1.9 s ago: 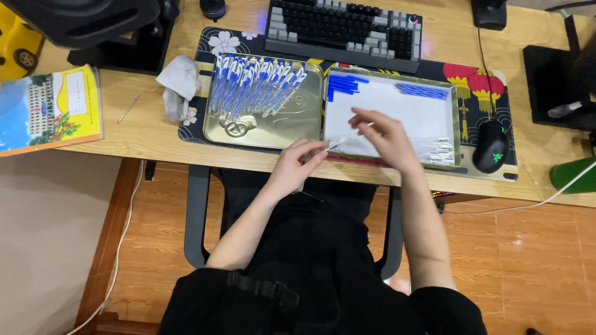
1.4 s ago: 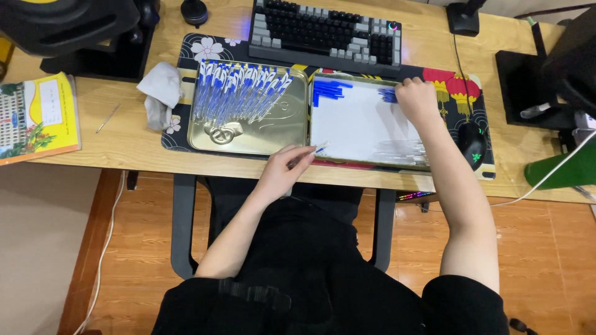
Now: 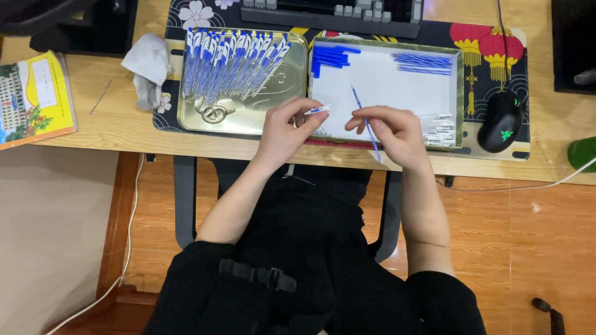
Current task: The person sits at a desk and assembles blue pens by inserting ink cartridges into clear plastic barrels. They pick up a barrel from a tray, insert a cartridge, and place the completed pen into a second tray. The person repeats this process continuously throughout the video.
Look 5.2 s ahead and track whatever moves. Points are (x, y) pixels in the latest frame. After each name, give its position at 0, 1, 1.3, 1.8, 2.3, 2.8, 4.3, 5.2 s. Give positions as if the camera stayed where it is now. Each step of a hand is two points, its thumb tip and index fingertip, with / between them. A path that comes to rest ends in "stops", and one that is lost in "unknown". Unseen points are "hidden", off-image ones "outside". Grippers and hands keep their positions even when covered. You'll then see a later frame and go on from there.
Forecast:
clear pen barrel with white clip: (311, 112) (328, 130) (312, 130) (275, 115) (271, 121) (274, 122) (305, 142) (298, 142)
thin blue ink cartridge: (366, 123) (382, 124) (337, 125) hidden hidden hidden hidden hidden
short blue pen plunger: hidden hidden hidden hidden hidden hidden (339, 130) (317, 140)
left hand: (326, 114)/(324, 108) (344, 133)/(337, 131) (332, 132)/(326, 133) (293, 114)/(288, 121) (289, 119)/(285, 125) (293, 121)/(288, 126) (321, 145)/(317, 137) (313, 145)/(308, 140)
right hand: (367, 116)/(352, 117) (371, 121)/(358, 123) (331, 136)/(327, 118) (325, 81)/(318, 76) (336, 61)/(333, 57) (343, 55)/(341, 53) (324, 136)/(329, 133) (315, 142)/(314, 137)

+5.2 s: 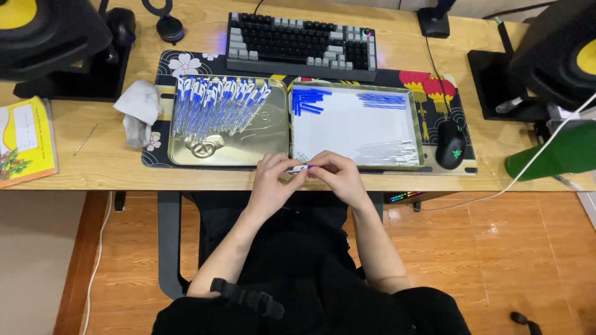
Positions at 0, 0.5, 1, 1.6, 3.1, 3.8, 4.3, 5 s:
clear pen barrel with white clip: (295, 169) (303, 169) hidden hidden (164, 107) stops
clear pen barrel with white clip: hidden hidden hidden hidden (246, 175) (283, 177) (290, 182) (289, 180)
left hand: (307, 172)/(303, 167) (299, 172)/(305, 163) (322, 181)/(324, 170) (199, 92)/(182, 89) (250, 146)/(257, 142) (299, 172)/(305, 168) (295, 169)/(307, 167) (278, 161)/(288, 152)
right hand: (308, 169)/(307, 165) (352, 150)/(351, 124) (324, 186)/(323, 134) (368, 139)/(364, 129) (297, 164)/(296, 156) (302, 170)/(299, 166) (349, 124)/(345, 118) (376, 104)/(378, 97)

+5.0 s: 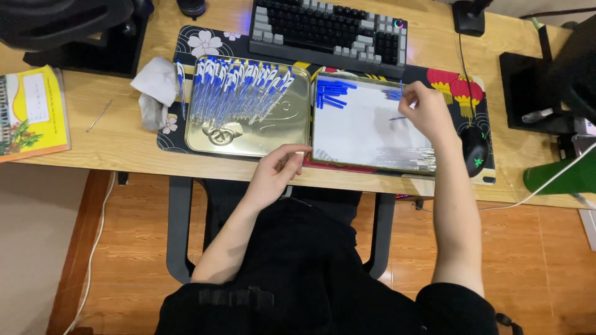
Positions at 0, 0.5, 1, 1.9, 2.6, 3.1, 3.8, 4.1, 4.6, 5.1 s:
clear pen barrel with white clip: (308, 177) (308, 176) (311, 177) (278, 151) (288, 93) (336, 100) (344, 114) (336, 117) (336, 127) (350, 161)
thin blue ink cartridge: (401, 91) (335, 175) (347, 173) hidden (312, 109) (349, 104) (349, 117) (331, 103) (407, 93) (404, 156)
left hand: (299, 157)/(310, 149) (325, 177)/(331, 170) (326, 180)/(330, 175) (290, 151)/(294, 139) (277, 77)/(279, 78) (312, 85)/(321, 90) (320, 89)/(327, 88) (337, 98)/(342, 94) (355, 119)/(362, 118) (365, 161)/(372, 156)
right hand: (401, 103)/(403, 96) (343, 179)/(335, 175) (349, 174)/(342, 174) (345, 103)/(338, 96) (322, 140)/(319, 118) (403, 126)/(387, 130) (372, 107)/(363, 113) (362, 101)/(354, 106) (428, 74)/(417, 74) (386, 152)/(380, 147)

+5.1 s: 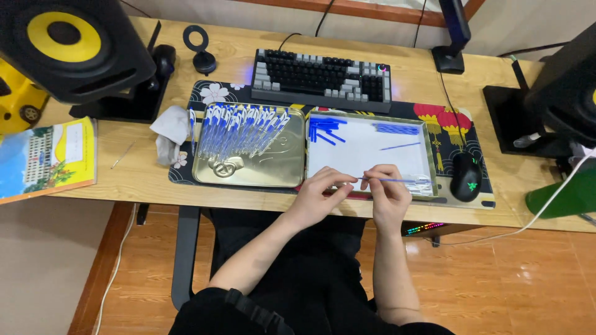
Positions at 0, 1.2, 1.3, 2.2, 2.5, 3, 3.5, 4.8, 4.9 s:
clear pen barrel with white clip: (337, 186) hidden hidden (322, 185) (325, 182) (301, 181) (289, 164) hidden hidden
short blue pen plunger: (335, 137) (335, 137) (334, 135) (344, 172) (342, 174) (334, 174) (302, 159) hidden hidden
left hand: (351, 185)/(357, 181) (300, 166)/(305, 163) (299, 168)/(304, 164) (332, 185)/(332, 178) (333, 182)/(334, 173) (320, 181)/(325, 175) (291, 168)/(297, 152) (247, 119)/(245, 102) (243, 118)/(239, 100)
right hand: (371, 177)/(365, 173) (344, 144)/(341, 138) (342, 139)/(338, 134) (334, 179)/(339, 170) (333, 180)/(334, 174) (366, 173)/(366, 135) (347, 178)/(347, 133) (516, 180)/(531, 176) (570, 207)/(561, 152)

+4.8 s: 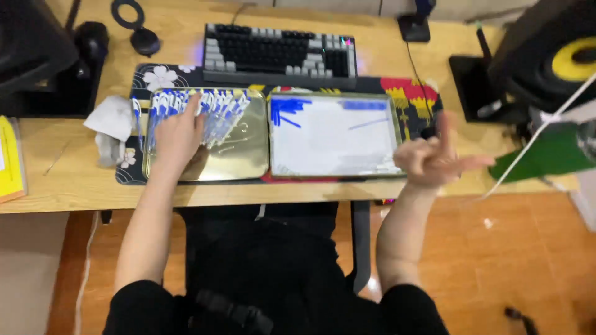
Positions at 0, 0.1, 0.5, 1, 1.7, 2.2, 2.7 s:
clear pen barrel with white clip: hidden hidden hidden (364, 170) (316, 189) (258, 149) (247, 157)
left hand: (205, 121)/(201, 102) (201, 120)/(195, 100) (200, 125)/(188, 108) (232, 162)/(237, 155) (292, 173)/(300, 190) (262, 160)/(260, 151) (251, 164)/(254, 157)
right hand: (493, 171)/(509, 167) (547, 196)/(536, 138) (441, 102)/(392, 83) (350, 171)/(351, 166) (316, 169)/(313, 164) (312, 137)/(307, 135) (283, 151)/(283, 149)

